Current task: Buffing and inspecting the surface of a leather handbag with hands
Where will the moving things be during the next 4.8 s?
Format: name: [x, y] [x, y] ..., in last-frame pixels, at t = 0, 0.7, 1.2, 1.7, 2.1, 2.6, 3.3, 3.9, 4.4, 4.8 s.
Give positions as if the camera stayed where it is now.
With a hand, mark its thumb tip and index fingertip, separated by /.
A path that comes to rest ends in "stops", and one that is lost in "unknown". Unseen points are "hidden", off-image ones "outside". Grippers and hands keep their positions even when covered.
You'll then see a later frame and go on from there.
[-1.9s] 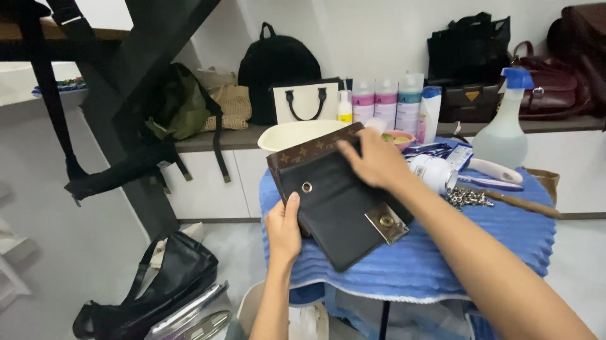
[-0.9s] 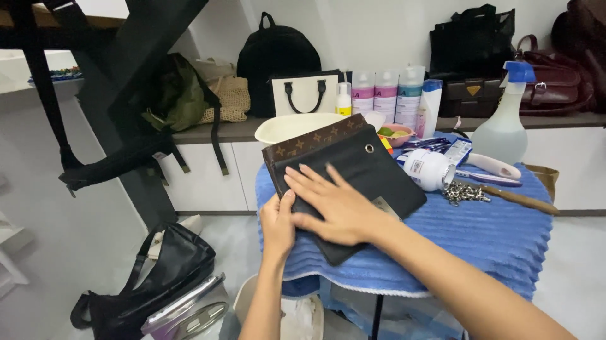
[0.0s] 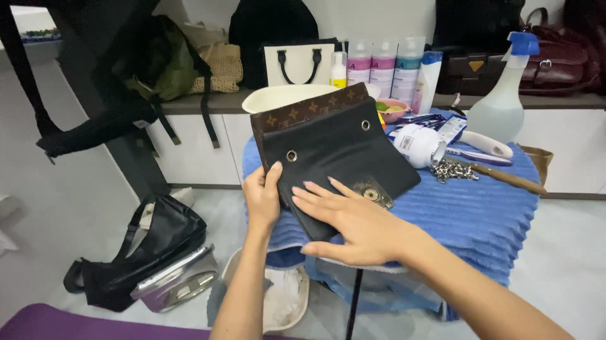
left hand: [276, 165]/[278, 185] [272, 163]/[274, 188] [271, 164]/[273, 189] [270, 164]/[274, 189] [270, 164]/[274, 189] [271, 164]/[277, 189] [269, 165]/[267, 190] stops
right hand: [303, 252]/[292, 202] [461, 157]/[446, 150] [448, 172]/[434, 158] [470, 161]/[448, 147] [352, 204]/[324, 183] [310, 222]/[298, 184] [292, 220]/[312, 164] [305, 221]/[314, 172] [297, 278]/[282, 212] [315, 277]/[300, 219]

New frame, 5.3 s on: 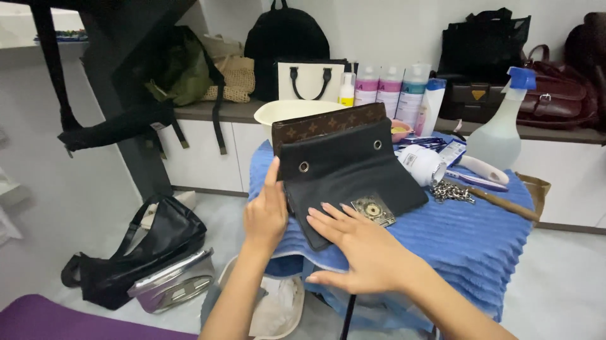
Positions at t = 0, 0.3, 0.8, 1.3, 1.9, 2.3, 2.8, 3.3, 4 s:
left hand: [280, 187]/[275, 162] [261, 164]/[259, 150] [288, 160]/[290, 179] [291, 162]/[279, 185] [285, 164]/[286, 189] [282, 164]/[285, 189] [282, 166]/[285, 191] [282, 168]/[285, 190] [282, 165]/[274, 191]
right hand: [310, 283]/[307, 216] [309, 287]/[307, 222] [284, 264]/[283, 209] [322, 274]/[324, 222] [455, 163]/[449, 174] [445, 190]/[435, 173] [445, 193]/[434, 177] [454, 192]/[441, 174] [345, 250]/[326, 227]

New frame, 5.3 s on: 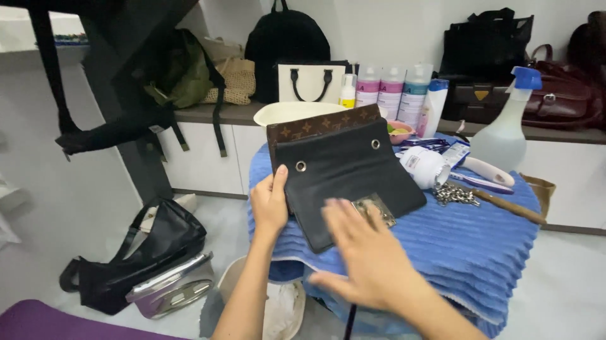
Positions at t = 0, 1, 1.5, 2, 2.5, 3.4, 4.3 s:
left hand: [282, 168]/[275, 196] [282, 169]/[276, 196] [284, 172]/[275, 200] [283, 170]/[273, 198] [281, 171]/[271, 199] [280, 172]/[273, 199] [276, 174]/[289, 193]
right hand: [308, 278]/[325, 208] [299, 253]/[317, 186] [305, 293]/[294, 211] [332, 304]/[322, 256] [312, 290]/[329, 229] [301, 251]/[341, 198] [322, 182]/[364, 167]

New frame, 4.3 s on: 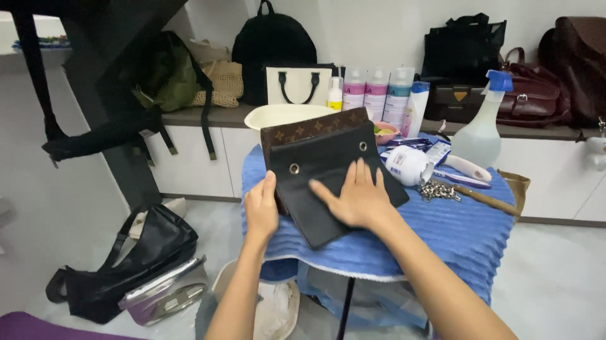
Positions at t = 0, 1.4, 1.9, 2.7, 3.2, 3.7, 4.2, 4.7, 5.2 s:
black and brown monogram leather handbag: [330, 173] [330, 173] [331, 173] [333, 174] [332, 175] [339, 175] [337, 171] [357, 155] [374, 176]
left hand: [268, 176]/[281, 195] [270, 177]/[271, 203] [279, 184]/[284, 184] [281, 184]/[283, 180] [280, 184]/[282, 178] [294, 185]/[284, 174] [302, 228]/[325, 217] [363, 156]/[369, 155] [330, 137]/[320, 128]
right hand: [314, 183]/[353, 167] [346, 298]/[350, 220] [352, 254]/[369, 204] [365, 251]/[353, 221] [373, 279]/[374, 218] [398, 247]/[381, 220] [396, 209]/[380, 195] [463, 183]/[466, 180] [406, 126]/[409, 129]

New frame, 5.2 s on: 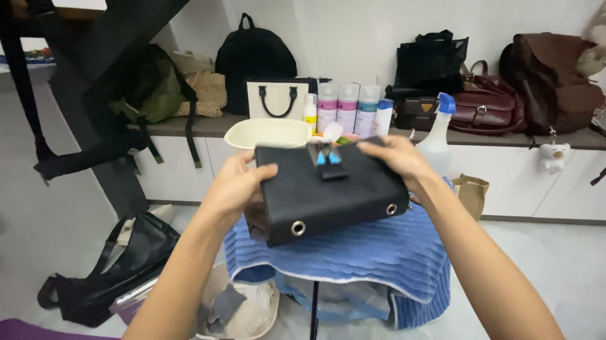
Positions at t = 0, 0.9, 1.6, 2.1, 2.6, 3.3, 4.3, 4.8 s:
black and brown monogram leather handbag: [327, 191] [317, 239] [293, 192] [282, 179] stops
left hand: [286, 164]/[280, 153] [272, 222]/[249, 201] [259, 183]/[257, 178] [255, 189]/[242, 169] [257, 197]/[252, 191] [259, 198]/[252, 198] [257, 199]/[253, 196] [259, 201]/[250, 207]
right hand: [355, 148]/[359, 149] [338, 208]/[345, 203] [334, 155]/[337, 155] [396, 202]/[380, 188] [400, 197]/[383, 183] [333, 190]/[324, 165] [320, 195]/[336, 159] [315, 188]/[322, 162]

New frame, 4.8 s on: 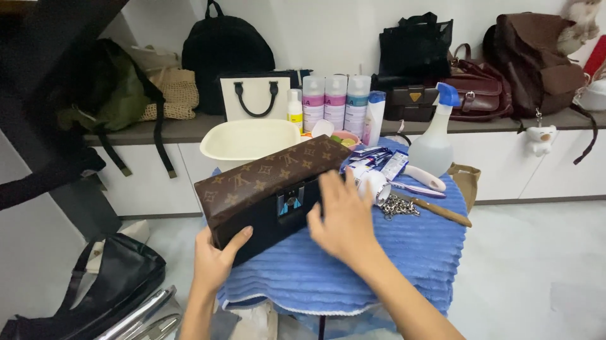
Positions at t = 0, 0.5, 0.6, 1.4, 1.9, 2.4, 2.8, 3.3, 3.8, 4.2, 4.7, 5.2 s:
left hand: [250, 228]/[239, 236] [248, 228]/[243, 231] [249, 229]/[240, 236] [248, 229]/[242, 231] [249, 229]/[241, 237] [250, 232]/[241, 240] [250, 231]/[243, 240] [252, 232]/[234, 247] [251, 228]/[248, 234] stops
right hand: [316, 208]/[322, 175] [309, 220]/[309, 180] [322, 210]/[325, 172] [302, 217]/[326, 172] [281, 231]/[303, 182] [304, 203]/[328, 169] [317, 203]/[335, 170] [299, 202]/[319, 175] [412, 200]/[400, 183] [397, 207]/[386, 196] [403, 207]/[388, 192] [324, 231]/[303, 188]

